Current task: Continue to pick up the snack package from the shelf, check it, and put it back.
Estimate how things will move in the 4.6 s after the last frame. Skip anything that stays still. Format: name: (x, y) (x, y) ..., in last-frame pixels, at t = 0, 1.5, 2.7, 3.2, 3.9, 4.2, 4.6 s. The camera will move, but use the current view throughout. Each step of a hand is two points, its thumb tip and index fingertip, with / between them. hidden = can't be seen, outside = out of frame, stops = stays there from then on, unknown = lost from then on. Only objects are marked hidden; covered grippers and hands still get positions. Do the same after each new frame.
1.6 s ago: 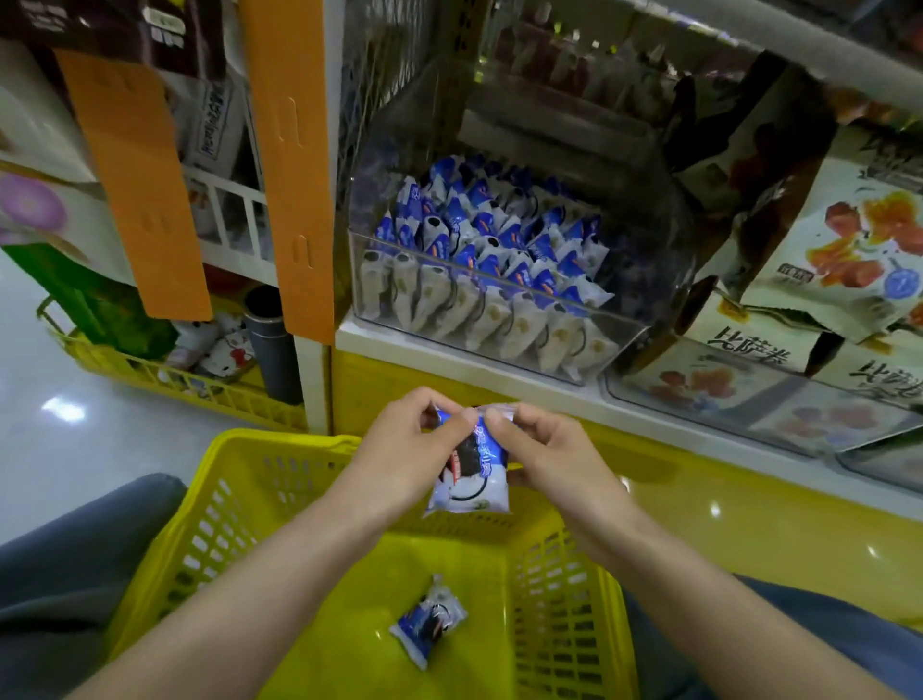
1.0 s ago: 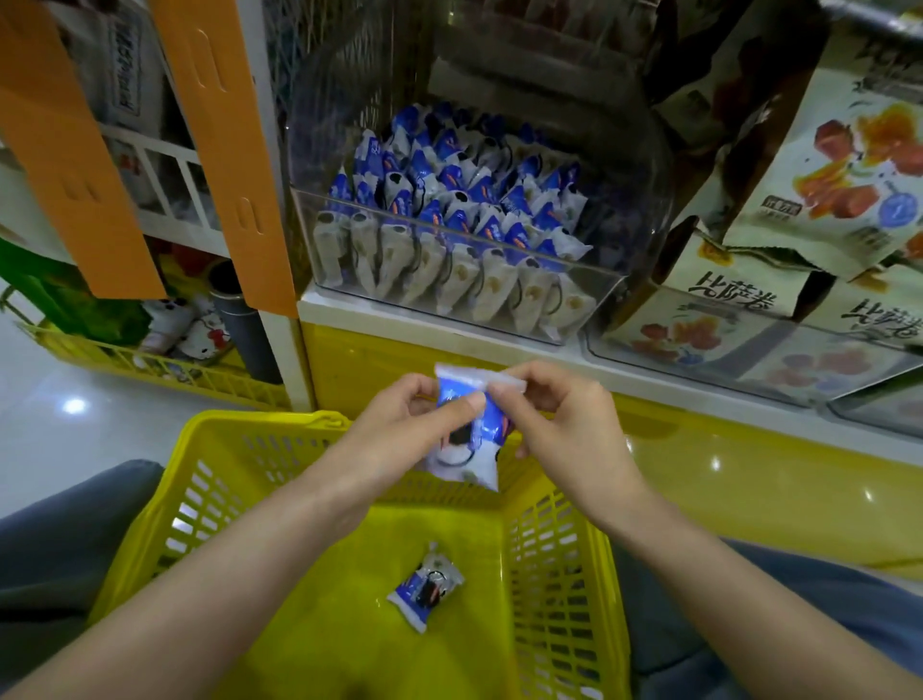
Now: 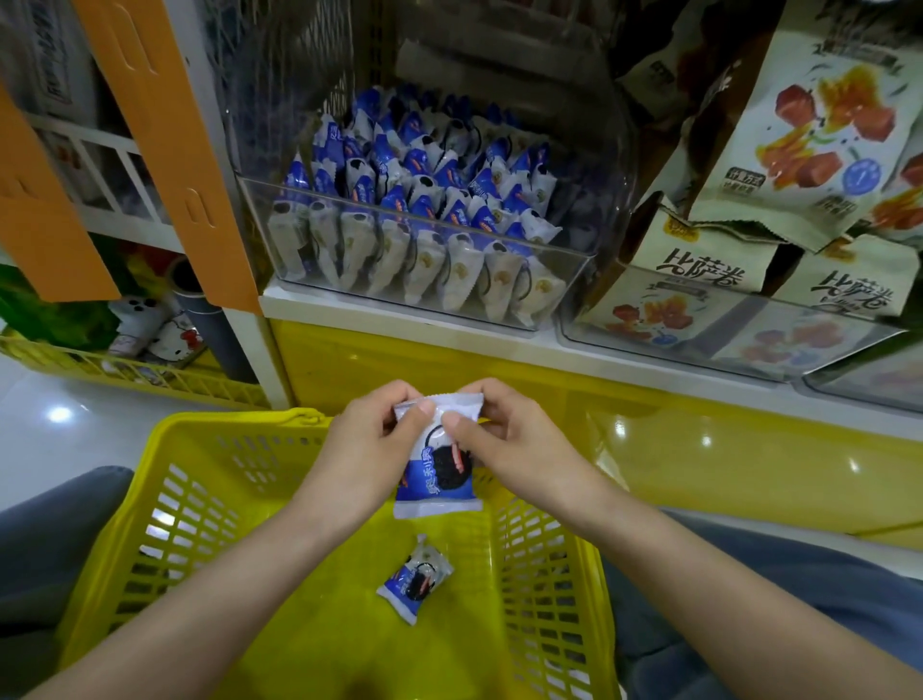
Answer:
blue and white cookie packet: (437, 456) (451, 376) (458, 402) (446, 420) (417, 366) (398, 334) (339, 269)
left hand: (432, 396)/(429, 428) (445, 394)/(435, 347) (422, 412)/(448, 352) (421, 389)/(433, 380) (385, 336)/(417, 352) (352, 289)/(392, 317) (341, 248)/(358, 249)
right hand: (436, 417)/(443, 412) (457, 393)/(449, 386) (438, 405)/(454, 400) (422, 429)/(444, 407) (439, 367)/(424, 364) (436, 358)/(418, 338) (423, 239)/(391, 221)

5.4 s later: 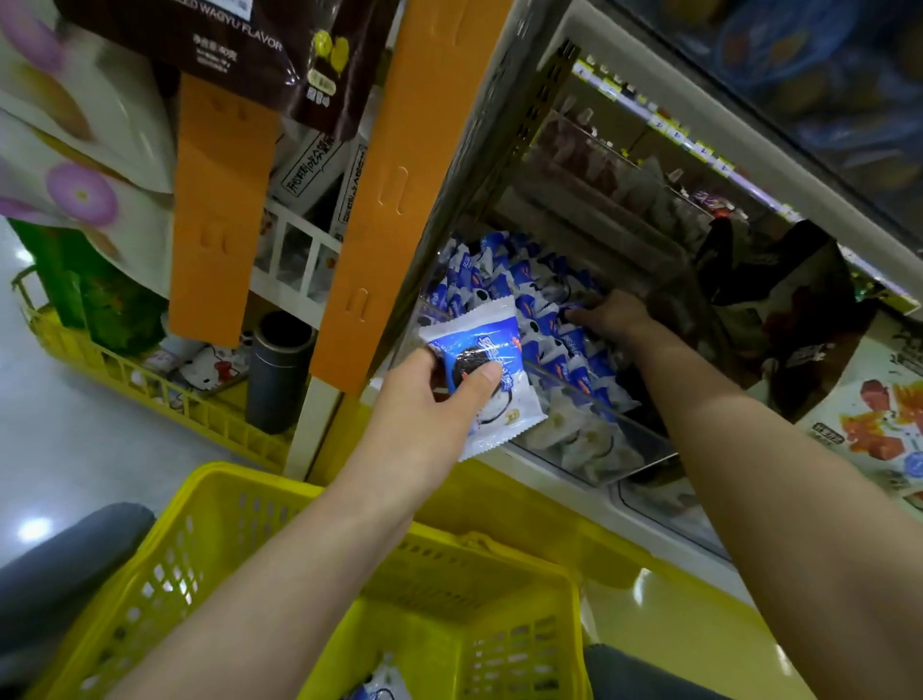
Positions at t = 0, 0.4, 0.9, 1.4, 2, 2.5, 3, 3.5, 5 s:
blue and white cookie packet: (485, 377) (503, 403) (486, 444) (506, 441) (619, 356) (572, 281) (557, 293) hidden hidden
blue and white cookie packet: hidden (567, 289) (584, 392) (517, 511) (503, 461) (503, 434) (505, 443) (525, 511) (509, 550)
left hand: (494, 355)/(494, 359) (509, 381)/(510, 388) (489, 405)/(496, 416) (558, 490)/(557, 472) (527, 430)/(532, 417) (522, 405)/(519, 390) (524, 410)/(520, 391) (540, 468)/(543, 460) (528, 497)/(508, 498)
right hand: (561, 313)/(587, 318) (571, 295)/(580, 292) (593, 399)/(617, 356) (554, 486)/(530, 482) (635, 357)/(630, 344) (574, 288)/(580, 295) (559, 289)/(562, 295) (598, 303)/(578, 293) (535, 494)/(528, 507)

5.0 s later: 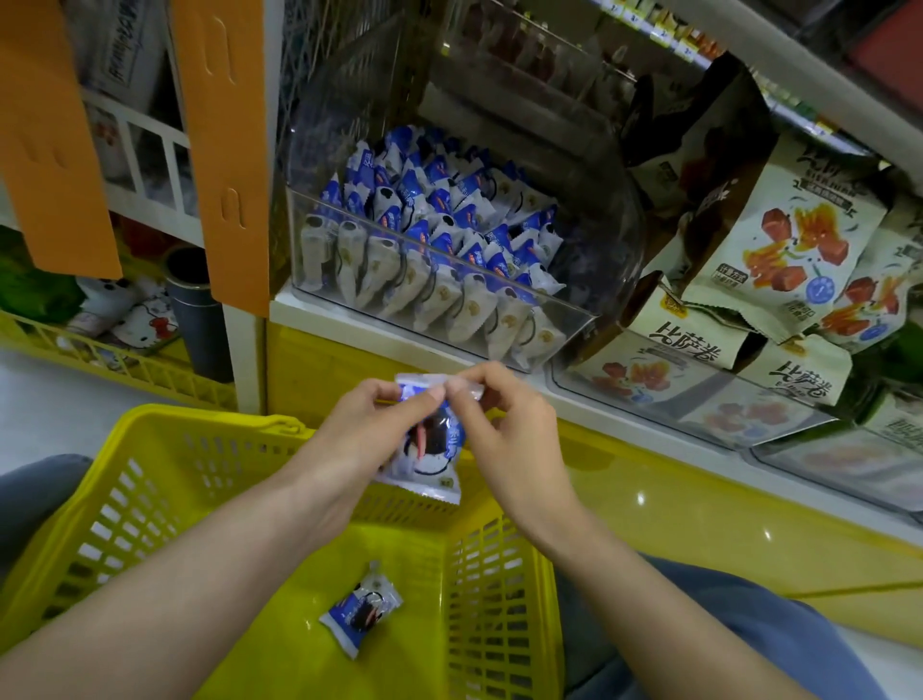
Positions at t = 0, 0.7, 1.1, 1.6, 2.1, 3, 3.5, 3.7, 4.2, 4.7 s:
blue and white cookie packet: (430, 436) (425, 416) (425, 430) (454, 373) (415, 360) (420, 413) (417, 447) (408, 453) (432, 439) (422, 416)
left hand: (444, 384)/(431, 392) (418, 369)/(428, 370) (436, 372)/(435, 398) (417, 357)/(405, 370) (413, 339)/(432, 339) (417, 386)/(417, 383) (412, 404)/(410, 415) (400, 415)/(395, 403) (418, 429)/(417, 408) (432, 405)/(425, 394)
right hand: (448, 379)/(443, 392) (417, 407)/(426, 375) (443, 375)/(438, 385) (490, 347)/(487, 351) (431, 390)/(434, 370) (408, 424)/(418, 385) (410, 421)/(407, 415) (399, 432)/(409, 419) (432, 416)/(429, 407) (394, 437)/(436, 365)

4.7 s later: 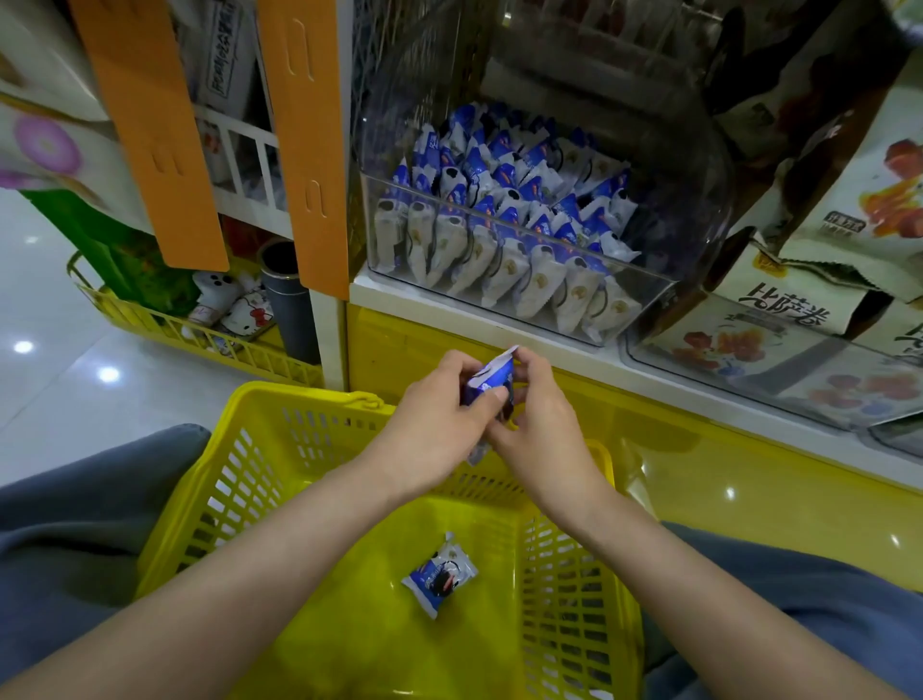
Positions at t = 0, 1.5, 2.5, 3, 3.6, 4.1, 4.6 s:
blue and white cookie packet: (492, 390) (566, 132) (554, 141) hidden hidden hidden hidden
left hand: (501, 378)/(494, 368) (464, 205)/(453, 220) (462, 201)/(456, 218) (462, 205)/(453, 220) (461, 202)/(459, 212) (461, 198)/(460, 213) (459, 185)/(458, 143)
right hand: (465, 409)/(504, 340) (570, 137)/(583, 156) (551, 148)/(558, 152) (590, 123)/(587, 141) (601, 183)/(597, 188) (580, 177)/(588, 189) (537, 95)/(538, 60)

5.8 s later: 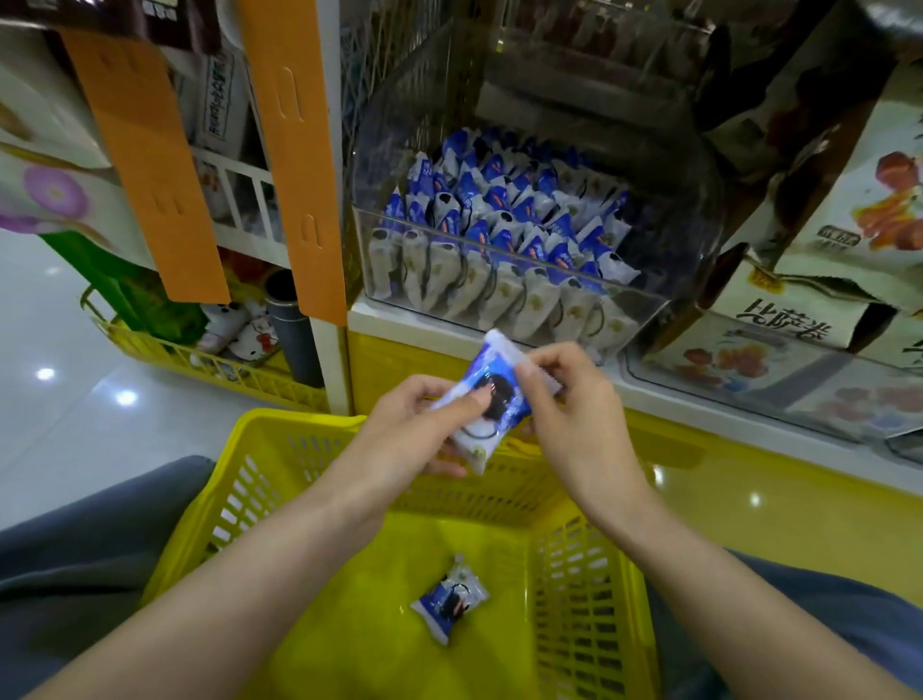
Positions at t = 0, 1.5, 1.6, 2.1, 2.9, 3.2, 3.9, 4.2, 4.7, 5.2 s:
blue and white cookie packet: (492, 397) (516, 357) (495, 360) (485, 363) (496, 372) (484, 381) (486, 383) (489, 380) (464, 400) (482, 414)
left hand: (487, 390)/(477, 395) (453, 348)/(466, 375) (443, 338)/(485, 388) (468, 355)/(491, 340) (475, 372)/(498, 337) (471, 371)/(478, 338) (466, 367)/(467, 338) (468, 382)/(481, 352) (443, 348)/(458, 359) (464, 356)/(475, 390)
right hand: (516, 359)/(515, 370) (533, 342)/(527, 341) (509, 364)/(503, 359) (495, 367)/(474, 363) (482, 375)/(476, 351) (467, 388)/(468, 360) (470, 384)/(467, 364) (482, 377)/(473, 363) (450, 402)/(456, 369) (480, 373)/(479, 371)

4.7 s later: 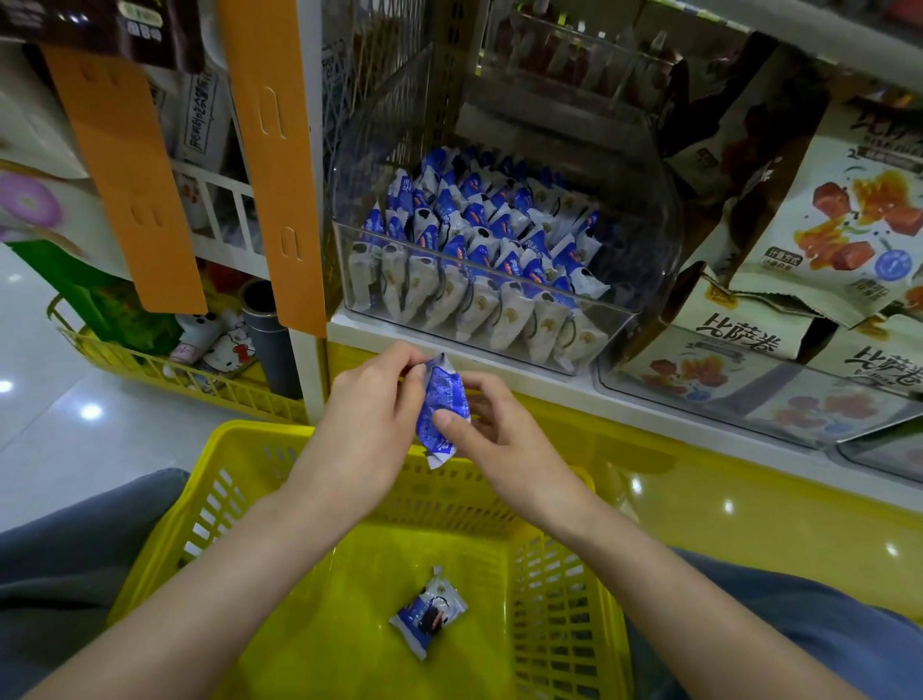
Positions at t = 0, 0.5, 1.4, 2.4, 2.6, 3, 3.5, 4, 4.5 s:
blue and white cookie packet: (441, 410) (459, 423) (462, 375) (429, 285) (397, 252) (381, 220) (389, 226) (380, 259) (437, 245)
blue and white cookie packet: hidden hidden hidden hidden hidden hidden hidden (487, 148) (378, 266)
left hand: (421, 358)/(436, 369) (441, 367)/(452, 399) (429, 349)/(431, 362) (436, 270)/(434, 257) (399, 230)/(398, 224) (370, 192)/(374, 188) (377, 196)/(380, 192) (353, 216)/(386, 226) (390, 242)/(422, 228)
right hand: (428, 412)/(434, 379) (457, 383)/(456, 381) (453, 417)/(468, 356) (521, 232)/(503, 210) (538, 190)/(554, 171) (560, 214)/(584, 220) (564, 201)/(579, 213) (516, 85)/(505, 93) (435, 224)/(436, 210)

